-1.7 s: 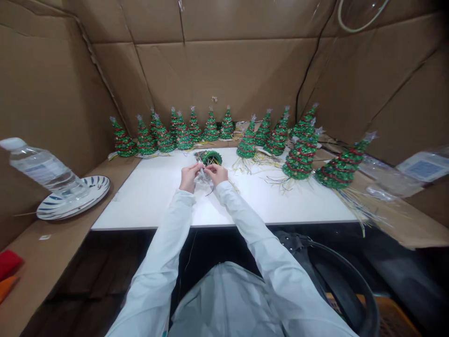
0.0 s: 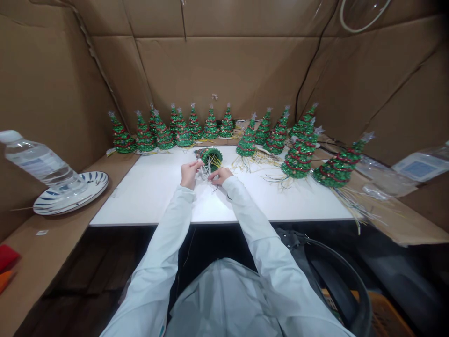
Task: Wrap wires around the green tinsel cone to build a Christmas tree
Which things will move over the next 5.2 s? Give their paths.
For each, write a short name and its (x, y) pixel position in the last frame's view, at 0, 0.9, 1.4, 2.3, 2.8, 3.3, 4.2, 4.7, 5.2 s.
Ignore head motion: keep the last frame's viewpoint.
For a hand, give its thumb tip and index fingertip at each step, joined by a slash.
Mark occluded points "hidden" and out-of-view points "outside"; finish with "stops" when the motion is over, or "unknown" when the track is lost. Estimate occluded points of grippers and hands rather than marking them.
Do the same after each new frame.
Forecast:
left hand: (204, 162)/(203, 163) (206, 162)/(205, 162) (206, 163)/(206, 163) (209, 165)/(210, 163) (212, 166)/(214, 164) (212, 165)/(215, 165) (214, 166)/(215, 166) stops
right hand: (213, 182)/(208, 179) (210, 168)/(208, 166) (210, 170)/(207, 169) (207, 161)/(207, 162) (211, 160)/(209, 161) (213, 160)/(212, 161) (216, 162)/(216, 164) (222, 163)/(214, 157) (217, 166)/(216, 165)

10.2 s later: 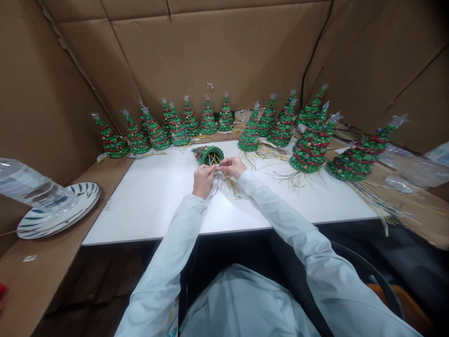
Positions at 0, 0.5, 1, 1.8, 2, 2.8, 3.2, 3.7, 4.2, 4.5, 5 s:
right hand: (212, 169)/(220, 165) (213, 170)/(220, 165) (214, 169)/(219, 165) (212, 168)/(220, 165) (212, 168)/(219, 166) (217, 163)/(212, 163) stops

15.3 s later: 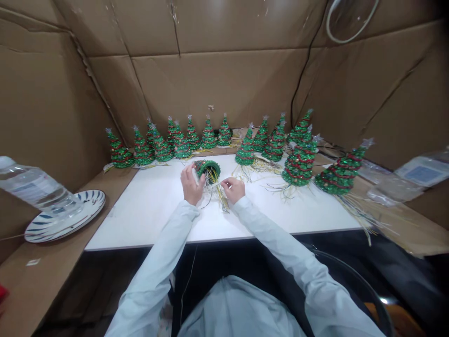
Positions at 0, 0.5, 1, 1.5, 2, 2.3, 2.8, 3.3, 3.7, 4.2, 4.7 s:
left hand: (204, 176)/(195, 164) (205, 176)/(199, 183) (205, 179)/(201, 178) (215, 185)/(215, 181) (215, 183)/(216, 179) (214, 183)/(216, 179) (214, 184)/(217, 180) (213, 184)/(219, 181) (213, 184)/(218, 181) (197, 175)/(192, 167) (186, 176)/(182, 171)
right hand: (221, 183)/(220, 186) (213, 194)/(209, 190) (209, 199)/(207, 196) (220, 184)/(217, 183) (218, 187)/(215, 180) (217, 189)/(215, 179) (219, 188)/(216, 178) (218, 190)/(214, 177) (217, 191)/(213, 177) (221, 192)/(218, 182) (219, 192)/(216, 183)

